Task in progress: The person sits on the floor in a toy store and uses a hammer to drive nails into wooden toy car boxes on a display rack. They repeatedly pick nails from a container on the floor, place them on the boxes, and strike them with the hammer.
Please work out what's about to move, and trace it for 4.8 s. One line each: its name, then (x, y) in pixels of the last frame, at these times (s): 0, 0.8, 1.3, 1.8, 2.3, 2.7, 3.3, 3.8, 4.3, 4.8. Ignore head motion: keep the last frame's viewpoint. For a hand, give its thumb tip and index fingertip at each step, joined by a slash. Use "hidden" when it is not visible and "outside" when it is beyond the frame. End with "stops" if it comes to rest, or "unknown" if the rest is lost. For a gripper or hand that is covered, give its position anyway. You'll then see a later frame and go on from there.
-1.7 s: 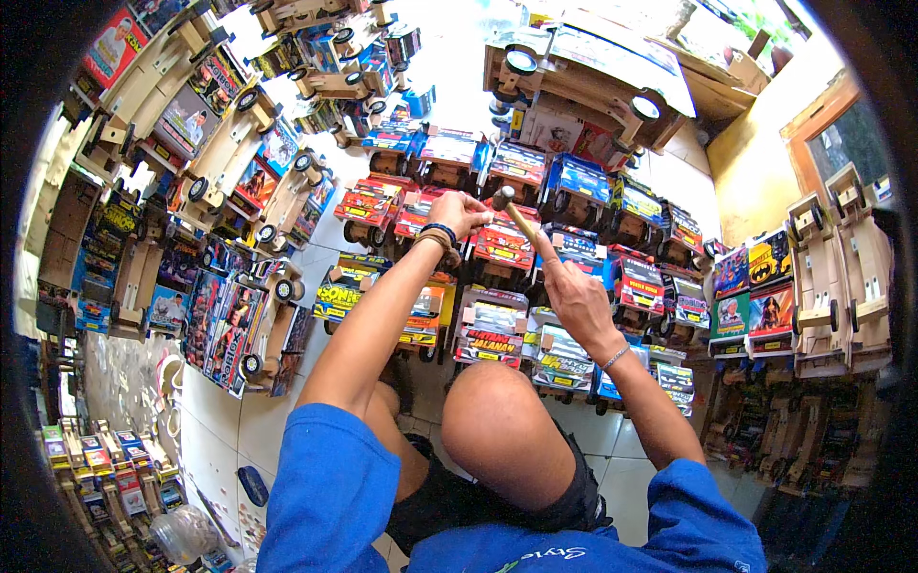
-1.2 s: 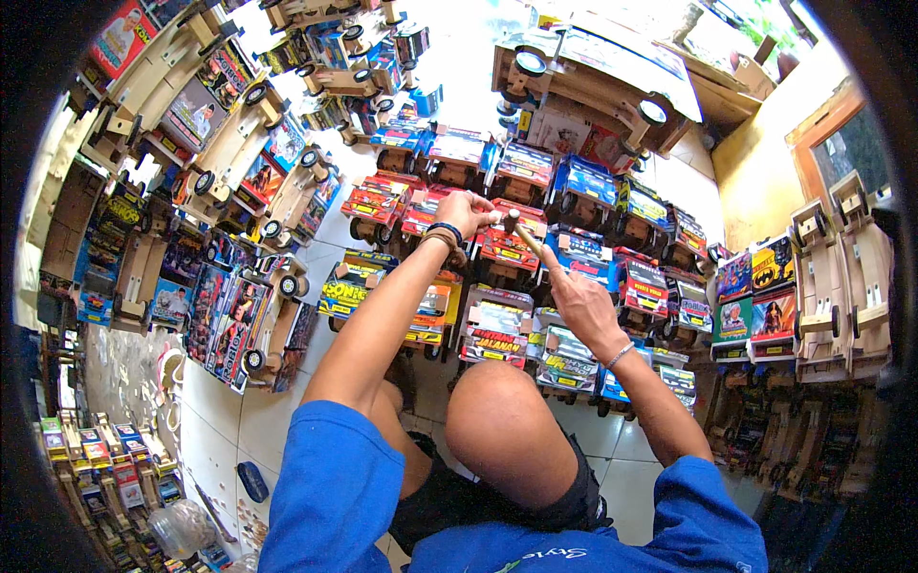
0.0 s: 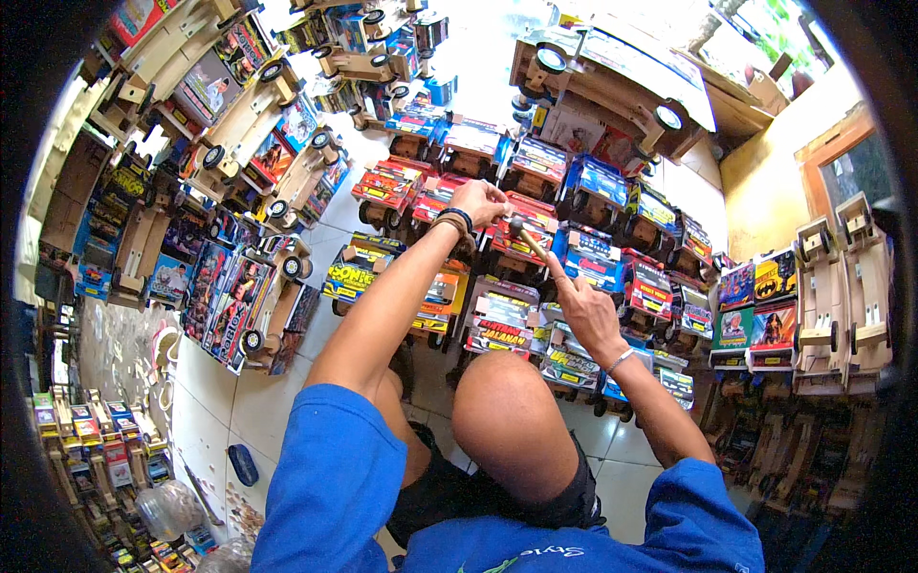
hammer with wooden handle: (536, 248) (549, 232) (541, 219) (523, 177) (306, 458) (310, 457) (300, 452) (302, 436) (306, 434) (306, 427)
left hand: (507, 210)/(502, 203) (510, 210)/(504, 206) (509, 211)/(501, 206) (509, 197)/(498, 185) (338, 409)/(336, 415) (358, 421)/(356, 422) (359, 420)/(357, 418) (362, 409)/(357, 406) (362, 408)/(357, 406) (341, 419)/(340, 426)
right hand: (566, 289)/(553, 252) (550, 275)/(565, 242) (534, 259)/(555, 255) (528, 232)/(537, 211) (357, 448)/(319, 430) (361, 454)/(329, 435) (357, 444)/(324, 434) (377, 432)/(329, 416) (362, 437)/(337, 418) (371, 432)/(337, 408)

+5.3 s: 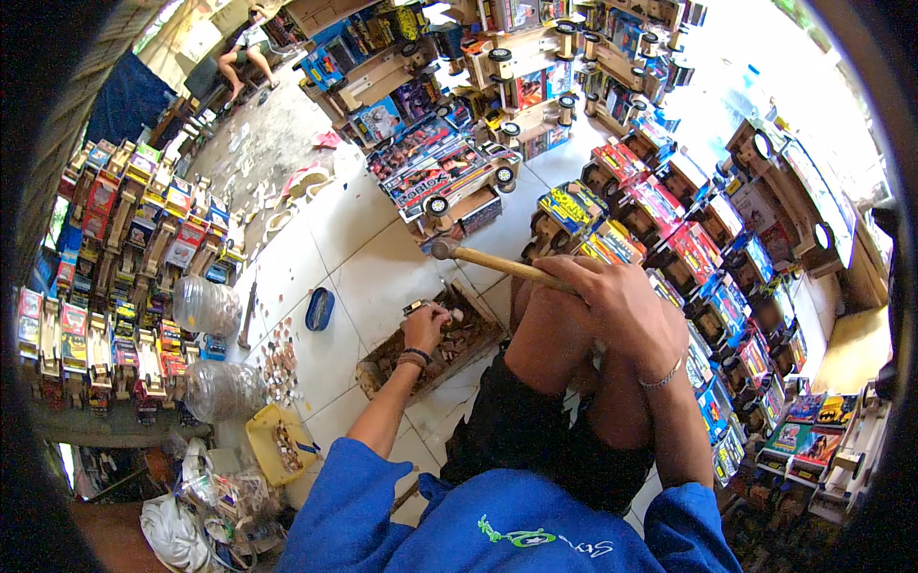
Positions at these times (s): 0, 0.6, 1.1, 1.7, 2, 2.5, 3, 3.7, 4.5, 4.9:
hammer with wooden handle: (509, 266) (517, 249) (609, 178) (718, 224) (740, 220) (727, 240) (734, 236) (745, 256) (738, 223) (738, 223)
small wooden pieces with nails: (452, 317) (450, 309) (549, 255) (704, 256) (719, 257) (716, 253) (720, 231) (709, 197) stops
left hand: (448, 315)/(442, 316) (442, 307)/(443, 306) (537, 229)/(541, 217) (712, 256)/(704, 262) (725, 252)/(717, 262) (723, 243)/(717, 251) (723, 226)/(719, 231) (712, 196)/(705, 191) stops
right hand: (559, 297)/(547, 271) (555, 286)/(552, 254) (608, 251)/(604, 242) (703, 273)/(709, 260) (718, 264)/(734, 255) (710, 264)/(719, 257) (730, 259)/(738, 247) (736, 276)/(736, 275) (736, 250)/(748, 225) (735, 254)/(746, 226)

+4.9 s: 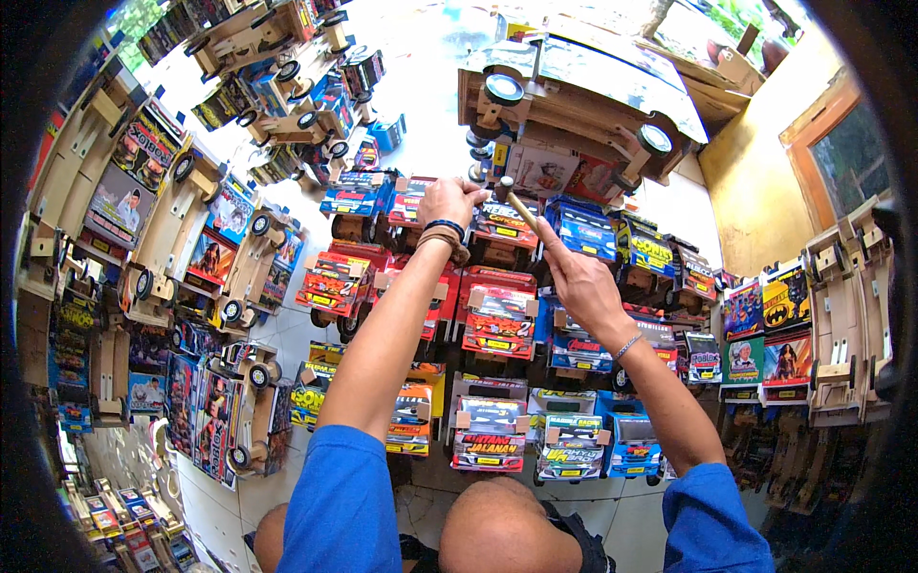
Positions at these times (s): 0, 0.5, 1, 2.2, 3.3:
hammer with wooden handle: (529, 219) (527, 214) (534, 217) (631, 256) (628, 246)
left hand: (487, 195)/(474, 192) (489, 195)/(475, 192) (489, 195)/(474, 191) (577, 228)/(567, 234) (557, 199)/(549, 204)
right hand: (550, 260)/(544, 216) (552, 265)/(543, 220) (555, 263)/(550, 220) (625, 291)/(641, 261) (617, 283)/(615, 278)

